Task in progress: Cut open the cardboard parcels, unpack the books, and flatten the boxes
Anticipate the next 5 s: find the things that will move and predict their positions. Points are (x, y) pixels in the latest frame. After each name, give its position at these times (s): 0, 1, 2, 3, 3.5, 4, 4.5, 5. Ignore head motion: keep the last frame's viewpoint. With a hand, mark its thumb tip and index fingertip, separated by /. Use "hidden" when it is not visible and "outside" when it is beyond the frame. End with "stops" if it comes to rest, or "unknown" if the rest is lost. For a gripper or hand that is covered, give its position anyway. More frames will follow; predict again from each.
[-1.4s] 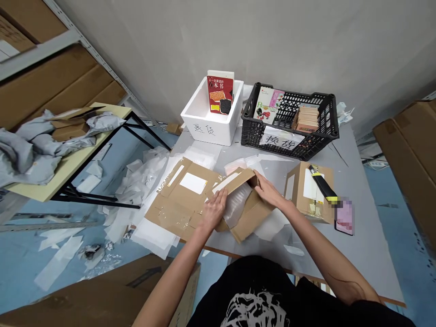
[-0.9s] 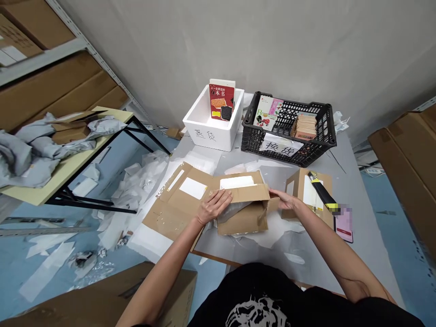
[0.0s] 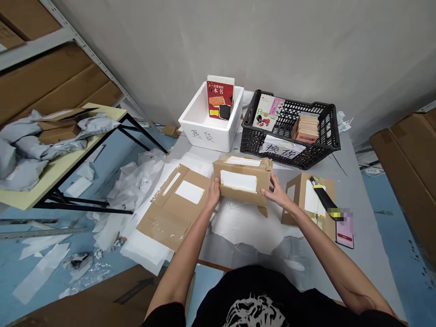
opened cardboard box with white labels: (242, 180) (245, 168) (255, 172) (257, 190) (261, 228) (260, 229) (268, 227) (265, 226)
black and yellow utility knife: (326, 199) (326, 199) (326, 199) (326, 199) (326, 199) (327, 198) (325, 190) (261, 226)
translucent white foam wrapping sheet: (235, 220) (235, 220) (241, 177) hidden (246, 185) stops
right hand: (260, 191)/(269, 166) (270, 169)/(269, 155) (276, 176)/(263, 178) (274, 219)/(302, 191) (279, 260)/(290, 234) (308, 201)/(308, 194) (327, 202)/(327, 192) (277, 232)/(255, 222)

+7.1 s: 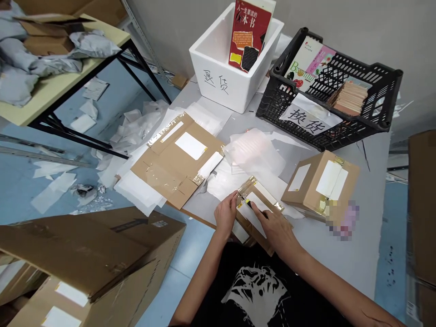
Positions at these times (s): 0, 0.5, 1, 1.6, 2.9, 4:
opened cardboard box with white labels: (258, 215) (258, 213) (258, 215) (252, 210) (252, 192) (251, 194)
black and yellow utility knife: (253, 206) (257, 212) (290, 248) (308, 250) (288, 201) (289, 213)
left hand: (235, 197)/(237, 192) (235, 197)/(237, 192) (234, 196)/(234, 191) (226, 192)/(226, 187) (251, 211)/(259, 177) (252, 214)/(260, 181)
right hand: (272, 223)/(251, 205) (272, 228)/(254, 208) (319, 276)/(288, 244) (334, 281)/(307, 245) (297, 212)/(288, 193) (300, 228)/(289, 206)

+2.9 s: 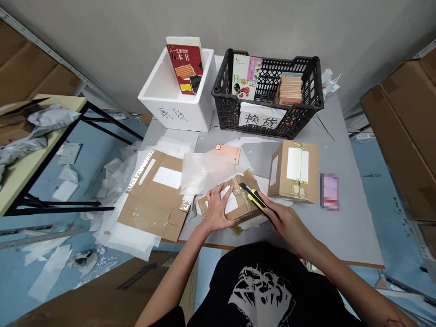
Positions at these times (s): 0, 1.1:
black and yellow utility knife: (257, 201) (262, 211)
right hand: (267, 209)/(257, 193) (275, 222)/(262, 204)

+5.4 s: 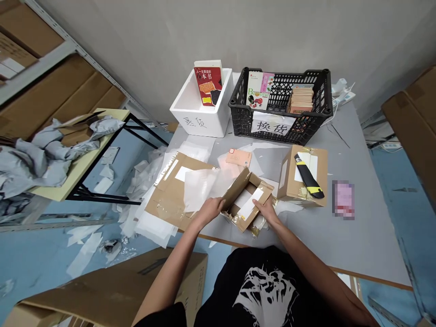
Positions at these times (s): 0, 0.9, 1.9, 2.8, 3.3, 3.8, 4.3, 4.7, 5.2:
opened cardboard box with white labels: (247, 201) (233, 204) (250, 209) (247, 205) (249, 205) (248, 207) (246, 211) (247, 211) (243, 206)
black and yellow utility knife: (308, 176) (308, 176) (304, 169) (282, 200) (285, 194) (285, 195) (288, 198) (290, 199) (308, 171)
translucent white foam wrapping sheet: (202, 188) (212, 232) (257, 222) stops
left hand: (224, 201)/(222, 209) (251, 235)/(252, 254) (246, 192)/(247, 184) (236, 188)/(246, 180) (236, 191)/(248, 183) (236, 192)/(250, 187) (234, 194)/(250, 190) (234, 194)/(250, 191) (233, 189)/(245, 184)
right hand: (252, 198)/(265, 188) (258, 198)/(245, 182) (288, 182)/(291, 170) (290, 202)/(283, 192) (291, 199)/(286, 187) (290, 198)/(284, 188) (293, 200)/(287, 191) (300, 202)/(290, 190) (315, 176)/(316, 167)

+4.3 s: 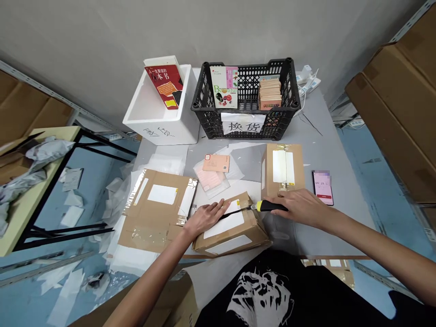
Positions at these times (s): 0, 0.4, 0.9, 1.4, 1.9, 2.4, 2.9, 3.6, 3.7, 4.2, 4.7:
opened cardboard box with white labels: (229, 227) (229, 228) (225, 223) (234, 221) (233, 223) (219, 226) (207, 225) (189, 204) (188, 201) (188, 200) (171, 185)
black and yellow utility knife: (269, 206) (271, 207) (286, 171) (294, 178) stops
left hand: (213, 211)/(230, 203) (213, 211)/(231, 204) (211, 206)/(224, 197) (222, 204)/(225, 196) (224, 201)/(221, 207) (208, 198)/(205, 206) (188, 200)/(187, 210) (167, 203)/(177, 193) (178, 215)/(189, 208) (183, 220)/(179, 221) (142, 224)/(138, 205)
right hand: (273, 210)/(266, 199) (281, 210)/(269, 198) (293, 176)/(293, 166) (251, 204)/(249, 193) (254, 212)/(247, 200) (238, 238)/(243, 228) (226, 194)/(225, 186) (211, 182)/(217, 185) (211, 181)/(217, 185) (209, 179)/(215, 181) (196, 172)/(201, 167)

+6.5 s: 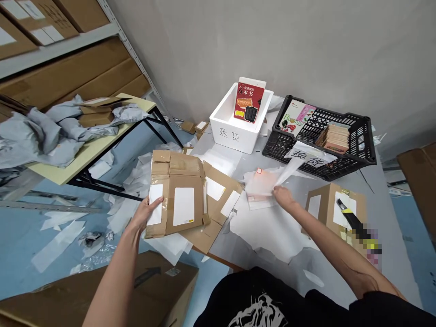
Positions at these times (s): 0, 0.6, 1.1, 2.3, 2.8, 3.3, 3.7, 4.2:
opened cardboard box with white labels: (177, 193) (201, 201) stops
black and yellow utility knife: (356, 223) (356, 223) (356, 223) (368, 227) (360, 242) (351, 260) (351, 259) (336, 261)
sealed cardboard parcel with yellowish tape: (335, 214) (335, 214) (335, 214) (341, 213) (330, 213) (316, 242) (310, 244) (300, 239)
translucent white foam wrapping sheet: (279, 180) (279, 190) stops
left hand: (166, 198)/(162, 196) (189, 196)/(187, 194) (189, 196)/(185, 192) (334, 214)/(317, 197) (327, 213)/(314, 202) (308, 242)/(291, 224) (303, 241)/(290, 223) (329, 242)/(299, 210)
right hand: (278, 195)/(275, 196) (238, 220)/(237, 216) (240, 233)/(240, 224) (372, 217)/(363, 213) unknown

